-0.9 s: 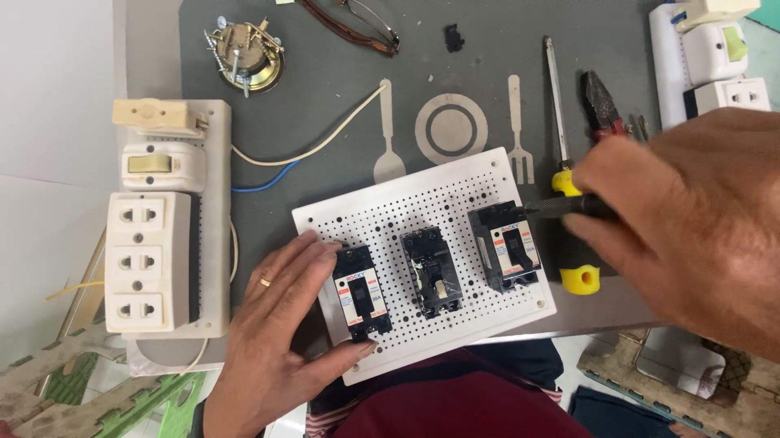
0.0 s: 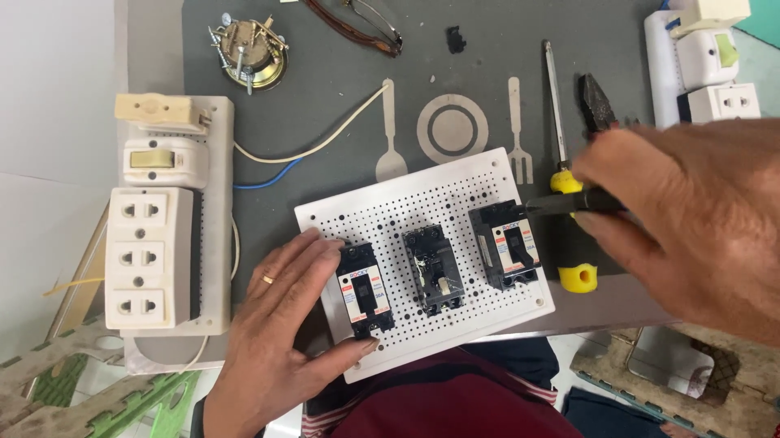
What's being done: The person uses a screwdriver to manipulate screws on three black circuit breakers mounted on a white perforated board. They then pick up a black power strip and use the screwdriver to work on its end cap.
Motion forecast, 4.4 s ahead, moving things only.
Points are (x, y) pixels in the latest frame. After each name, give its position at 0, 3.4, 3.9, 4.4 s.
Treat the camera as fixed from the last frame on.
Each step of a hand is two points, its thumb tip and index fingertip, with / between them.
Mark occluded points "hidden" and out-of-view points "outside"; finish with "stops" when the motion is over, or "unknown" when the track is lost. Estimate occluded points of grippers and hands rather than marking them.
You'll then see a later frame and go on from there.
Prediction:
black precision screwdriver with blue cap: (585, 202) hidden hidden (494, 259)
white perforated board with three circuit breakers: (425, 263) (380, 223) (380, 228) (382, 230)
left hand: (375, 339)/(338, 255) (350, 318)/(315, 224) (354, 318)/(311, 227) (354, 321)/(317, 234)

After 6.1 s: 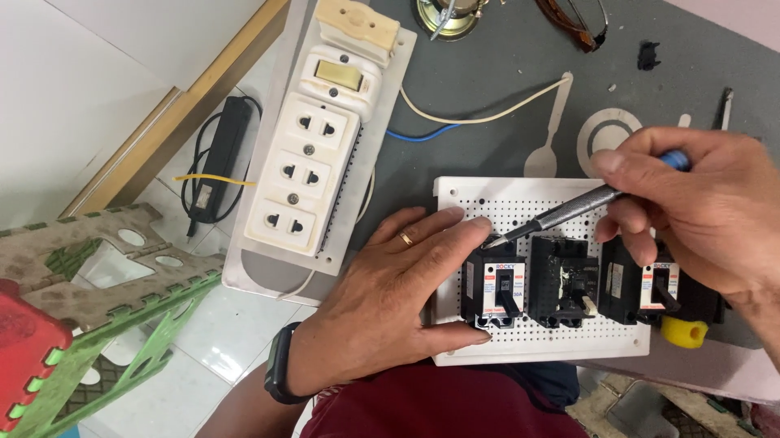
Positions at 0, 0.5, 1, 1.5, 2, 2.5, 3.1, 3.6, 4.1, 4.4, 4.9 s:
black precision screwdriver with blue cap: (591, 201) (634, 229) hidden hidden hidden hidden hidden hidden hidden hidden hidden
white perforated board with three circuit breakers: (545, 270) (549, 275) (537, 282) (532, 290) (538, 287) (528, 296) (519, 305) (528, 299) (520, 301) (522, 303) (527, 297)
right hand: (597, 157)/(601, 187) (605, 224)/(629, 188) (547, 312)/(535, 270) (549, 304)/(476, 258) (505, 287)/(526, 241) (552, 331)/(466, 299) (588, 320)/(474, 296) (503, 293)/(507, 238) (513, 291)/(496, 285) (504, 283)/(501, 267) (552, 321)/(477, 260)

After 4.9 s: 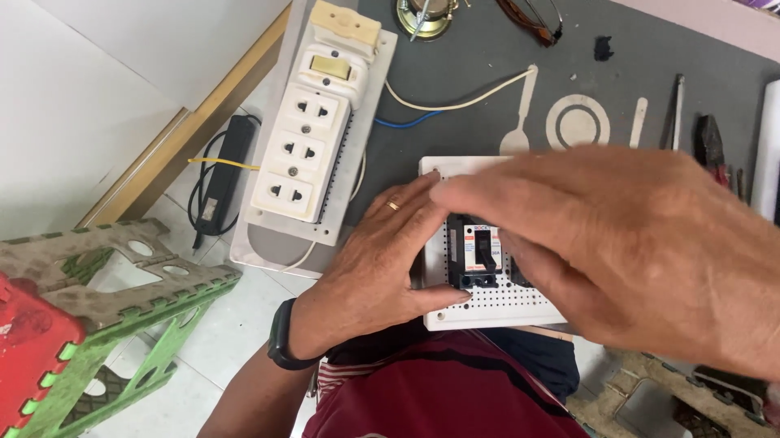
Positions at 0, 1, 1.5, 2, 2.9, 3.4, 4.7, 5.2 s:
black precision screwdriver with blue cap: hidden hidden hidden hidden hidden hidden (553, 202) outside
white perforated board with three circuit breakers: (502, 249) (479, 266) (497, 246) (493, 255) (491, 263) (491, 256) (512, 263) (532, 254)
left hand: (462, 299)/(459, 189) (467, 299)/(459, 204) (465, 304)/(458, 189) (460, 300)/(456, 186) (464, 299)/(453, 188) (464, 300)/(460, 191) (464, 308)/(462, 196) (483, 312)/(510, 213)
right hand: (510, 242)/(440, 180) (497, 199)/(447, 190) (471, 247)/(432, 184) (481, 202)/(468, 208) (515, 249)/(433, 224) (494, 222)/(496, 201) (483, 208)/(594, 193) outside

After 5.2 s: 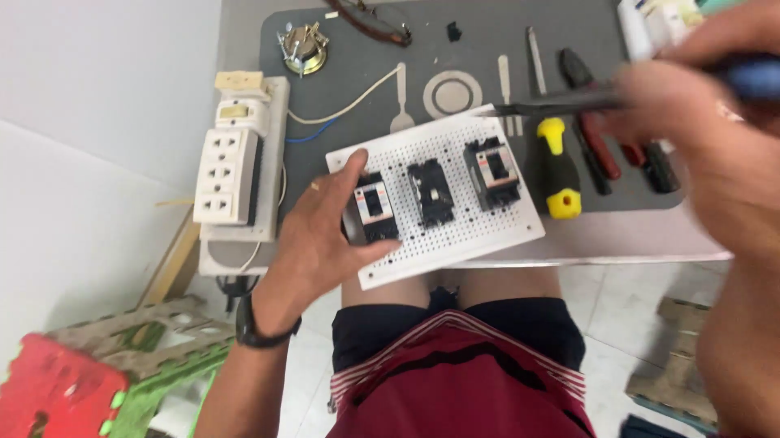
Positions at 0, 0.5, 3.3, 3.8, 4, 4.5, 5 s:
black precision screwdriver with blue cap: (603, 99) (768, 174) hidden hidden hidden hidden outside
white perforated board with three circuit breakers: (435, 197) (444, 170) outside stops
black power strip: (232, 287) (232, 287) (256, 234) (229, 247) (196, 279) (345, 332) (630, 302)
left hand: (392, 249)/(360, 154) (370, 205)/(297, 102) (261, 265)/(248, 261) (299, 296)/(302, 287) (275, 314)/(274, 284) (550, 390)/(538, 345) (565, 359)/(635, 320)
right hand: (644, 84)/(647, 84) outside unknown

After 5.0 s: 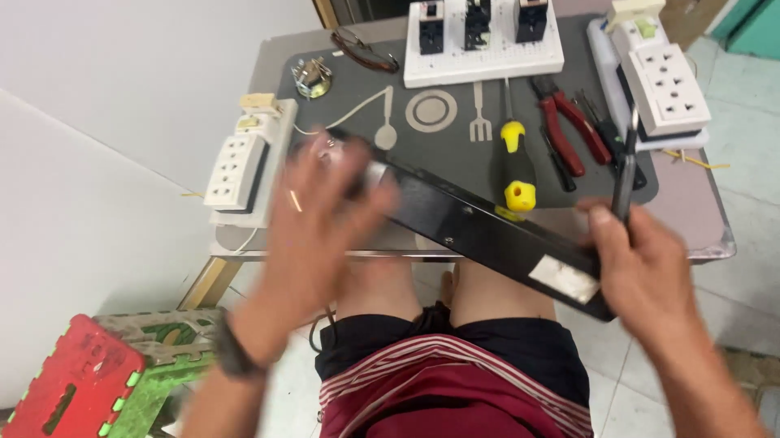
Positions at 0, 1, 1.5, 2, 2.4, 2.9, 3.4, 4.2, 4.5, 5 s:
black precision screwdriver with blue cap: (625, 183) outside (586, 142) (663, 133) (638, 170) (617, 163) (576, 145) (576, 89) (569, 83) (572, 69)
black power strip: (463, 225) (401, 192) (409, 164) (391, 155) (394, 159) (403, 156) (401, 157) (397, 150) stops
yellow and black screwdriver: (513, 136) (742, 163) (594, 113) stops
left hand: (401, 264)/(394, 194) (318, 218)/(319, 167) (320, 202)/(313, 151) (482, 176)/(465, 110) (462, 185)/(474, 130) (474, 171)/(478, 131) (469, 179)/(475, 129) (477, 178)/(472, 121) (480, 173)/(472, 119) (481, 172)/(472, 118)
right hand: (597, 217)/(575, 211) (762, 219)/(729, 201) (588, 148)/(595, 129) (689, 142)/(721, 125) (651, 150)/(680, 160) (601, 144)/(629, 161) (552, 140)/(578, 133) (552, 85)/(546, 54) (554, 83)/(533, 41) (548, 65)/(523, 58)

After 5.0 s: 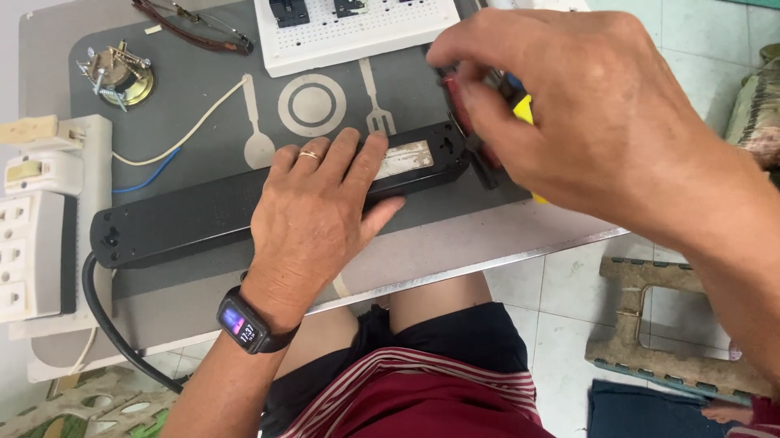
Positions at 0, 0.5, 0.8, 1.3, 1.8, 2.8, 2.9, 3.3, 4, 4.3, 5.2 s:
black precision screwdriver with blue cap: (509, 88) (484, 118) (490, 116) (510, 102) (519, 111) (513, 102) (509, 103) (494, 114) (484, 124) (494, 123) (506, 111)
left hand: (400, 200)/(376, 138) (394, 205)/(372, 141) (394, 205)/(371, 140) (394, 209)/(370, 137) (390, 202)/(358, 140) (388, 205)/(368, 142) stops
right hand: (475, 81)/(439, 71) (493, 105)/(419, 61) (500, 109)/(431, 60) (463, 82)/(462, 52) (531, 85)/(498, 31) (467, 96)/(475, 46) (506, 93)/(455, 42) (481, 113)/(434, 67) (491, 127)/(424, 87) (488, 127)/(435, 79) (494, 117)/(446, 55)

